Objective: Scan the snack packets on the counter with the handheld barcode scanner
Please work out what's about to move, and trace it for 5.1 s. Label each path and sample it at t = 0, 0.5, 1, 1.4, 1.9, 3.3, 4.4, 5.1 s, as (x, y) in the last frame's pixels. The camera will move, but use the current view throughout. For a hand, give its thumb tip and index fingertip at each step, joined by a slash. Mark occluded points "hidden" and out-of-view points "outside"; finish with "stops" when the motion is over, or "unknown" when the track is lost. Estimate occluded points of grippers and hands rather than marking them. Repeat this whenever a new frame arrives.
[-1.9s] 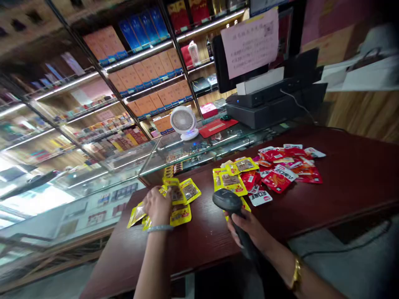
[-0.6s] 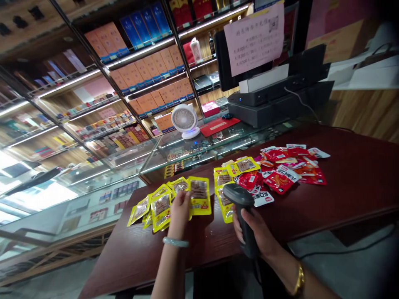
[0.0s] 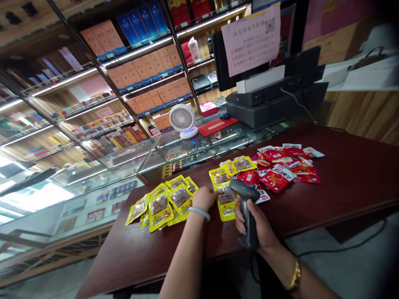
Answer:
black handheld barcode scanner: (247, 208) (242, 210) (241, 211) (244, 210) (236, 212) (251, 207) (243, 209) (242, 208)
yellow snack packet: (226, 202) (217, 196) (180, 193) (180, 198) (180, 198) hidden hidden hidden
yellow snack packet: (243, 164) (243, 164) (243, 164) (243, 164) (243, 164) (226, 170) hidden (169, 195)
orange snack packet: hidden hidden hidden hidden hidden (239, 165) (239, 165) (219, 171)
left hand: (221, 190)/(214, 197) (205, 187)/(205, 189) (172, 187)/(168, 186) (216, 184)/(215, 190) (207, 184)/(208, 187) (224, 175)/(218, 174) unknown
right hand: (249, 201)/(238, 203) (241, 203)/(234, 206) (239, 208)/(232, 209) (243, 203)/(235, 206) (233, 208)/(228, 211) (250, 200)/(241, 201) (240, 206)/(233, 207) (241, 200)/(234, 203)

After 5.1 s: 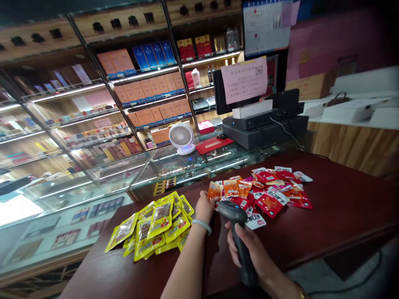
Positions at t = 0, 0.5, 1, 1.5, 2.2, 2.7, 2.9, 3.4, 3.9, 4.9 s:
black handheld barcode scanner: (238, 233) (231, 191) (235, 192) (242, 188) (238, 188) (241, 188) (245, 185) (251, 177) (245, 183) (248, 180)
orange snack packet: (215, 191) (207, 192) (209, 194) (203, 199) (204, 204) hidden hidden hidden hidden hidden
red and white snack packet: hidden (222, 194) (222, 194) (222, 194) (207, 190) (197, 202) (197, 202) (197, 202) (197, 202) hidden
orange snack packet: (231, 188) (231, 188) (231, 188) (231, 188) (231, 188) (231, 188) (231, 188) (234, 180) (231, 192) (224, 201)
red and white snack packet: hidden hidden hidden hidden hidden hidden hidden hidden (232, 191) (215, 180)
left hand: (215, 197)/(208, 194) (205, 193)/(201, 192) (207, 195)/(203, 194) (224, 198)/(217, 201) (194, 189)/(195, 193) (219, 196)/(220, 191) (221, 188)/(219, 186) (219, 181)/(217, 182) (209, 190)/(207, 191) (212, 184)/(208, 181)
right hand: (237, 223)/(230, 227) (220, 180)/(221, 189) (227, 182)/(226, 192) (232, 176)/(232, 186) (231, 182)/(233, 191) (233, 179)/(233, 188) (234, 175)/(234, 185) (241, 166)/(241, 176) (234, 174)/(235, 185) (238, 169)/(240, 179)

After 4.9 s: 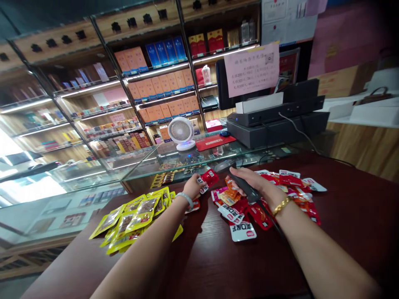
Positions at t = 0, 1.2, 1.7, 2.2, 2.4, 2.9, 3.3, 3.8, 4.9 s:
black handheld barcode scanner: (240, 182) (237, 185) (235, 186) (238, 188) (237, 186) (229, 191) (233, 189) (237, 186) (241, 183)
red and white snack packet: (208, 179) (185, 188) hidden hidden hidden hidden hidden hidden hidden
pink snack packet: (218, 194) (218, 191) (202, 188) (188, 191) (188, 191) hidden hidden hidden hidden
orange snack packet: (229, 197) (229, 197) (229, 197) (229, 197) (223, 194) (198, 187) (201, 192) (181, 190) (181, 190)
orange snack packet: hidden hidden hidden hidden hidden (223, 201) (223, 201) (223, 196) (202, 183)
left hand: (205, 183)/(202, 179) (217, 197)/(211, 190) (195, 190)/(190, 187) (214, 189)/(208, 192) (219, 187)/(215, 188) (191, 183)/(190, 186) (201, 189)/(198, 189) (218, 199)/(213, 198) (209, 184)/(203, 180)
right hand: (229, 168)/(231, 180) (226, 172)/(225, 184) (224, 175)/(224, 186) (225, 174)/(224, 186) (225, 175)/(225, 186) (220, 184)/(221, 195) (223, 180)/(222, 191) (227, 174)/(225, 186) (231, 172)/(234, 183)

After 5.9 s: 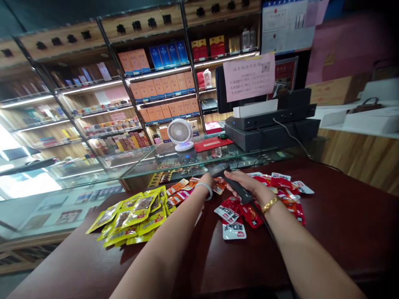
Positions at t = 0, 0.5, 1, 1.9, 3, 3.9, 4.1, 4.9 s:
black handheld barcode scanner: (233, 183) (220, 192) (227, 191) (247, 228) (260, 249) (237, 248) (252, 253) (257, 262)
orange snack packet: (219, 185) (194, 186) (191, 185) (181, 189) stops
red and white snack packet: hidden hidden (223, 205) (219, 199) (180, 213) stops
red and white snack packet: (228, 212) (228, 212) (228, 212) (228, 212) (232, 210) (197, 209) (188, 212) (194, 212)
left hand: (219, 179)/(215, 178) (192, 183)/(189, 183) (192, 183)/(188, 180) (221, 213)/(214, 202) (227, 202)/(217, 198) (188, 211)/(184, 207) (181, 207)/(174, 198) (231, 229)/(221, 210)
right hand: (224, 171)/(223, 182) (212, 186)/(213, 196) (217, 179)/(218, 189) (245, 219)/(239, 223) (259, 242)/(249, 243) (236, 240)/(230, 243) (249, 244)/(242, 244) (254, 255)/(248, 256)

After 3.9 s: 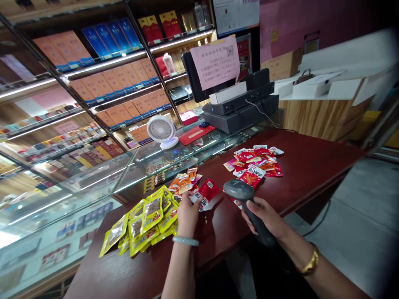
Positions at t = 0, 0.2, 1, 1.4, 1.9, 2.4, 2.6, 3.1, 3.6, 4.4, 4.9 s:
black handheld barcode scanner: (247, 206) (258, 205) (262, 209) (254, 211) (275, 209) (291, 206) (290, 207) (265, 213) (264, 211) (277, 208) (278, 209)
red and white snack packet: (204, 194) (198, 199) (202, 197) (202, 197) hidden hidden hidden hidden hidden hidden hidden
red and white snack packet: (238, 202) (238, 202) (234, 196) (226, 195) (204, 199) stops
red and white snack packet: (253, 174) (253, 174) (253, 174) (253, 174) (253, 174) (256, 172) (244, 170) (230, 181) (209, 185) (210, 182) (210, 182)
left hand: (198, 198)/(193, 196) (191, 196)/(182, 192) (236, 197)/(224, 187) (228, 195)/(219, 190) (234, 180)/(227, 176) (256, 183)/(250, 171) (241, 174)/(242, 176) (228, 181)/(230, 184) (206, 182)/(202, 179) (237, 174)/(233, 178) (237, 174)/(235, 179)
right hand: (246, 201)/(241, 206) (255, 199)/(249, 203) (260, 205)/(255, 209) (255, 208)/(248, 214) (273, 205)/(264, 208) (288, 202)/(278, 204) (287, 203)/(276, 205) (263, 209)/(257, 213) (263, 208)/(257, 213) (275, 203)/(265, 206) (277, 203)/(267, 207)

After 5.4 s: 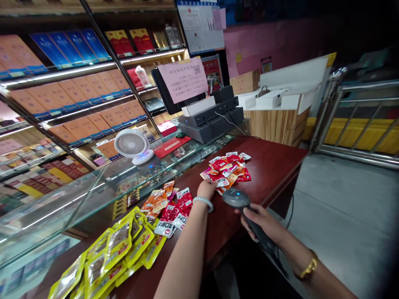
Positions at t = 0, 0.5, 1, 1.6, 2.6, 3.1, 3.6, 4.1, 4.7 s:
black handheld barcode scanner: (246, 213) (234, 209) (241, 213) (255, 209) (246, 210) (245, 210) (238, 210) (233, 215) (230, 211)
red and white snack packet: (219, 180) (209, 204) (189, 207) (180, 213) hidden hidden hidden hidden hidden
orange snack packet: (229, 182) (229, 182) (229, 182) (223, 189) (196, 200) (182, 205) stops
red and white snack packet: hidden hidden (215, 179) (215, 179) (215, 179) (214, 178) (204, 197) (196, 202) (183, 207)
left hand: (217, 183)/(214, 188) (207, 207)/(203, 213) (190, 200)/(183, 196) (223, 194)/(209, 186) (201, 188)/(196, 184) (215, 185)/(212, 182) (201, 198)/(203, 207) (192, 206)/(195, 200) (177, 208)/(179, 200)
right hand: (243, 208)/(238, 213) (233, 202)/(227, 210) (239, 206)/(235, 213) (253, 202)/(245, 206) (244, 203)/(239, 210) (244, 205)/(239, 210) (236, 204)/(232, 210) (232, 210)/(227, 217) (228, 206)/(225, 213)

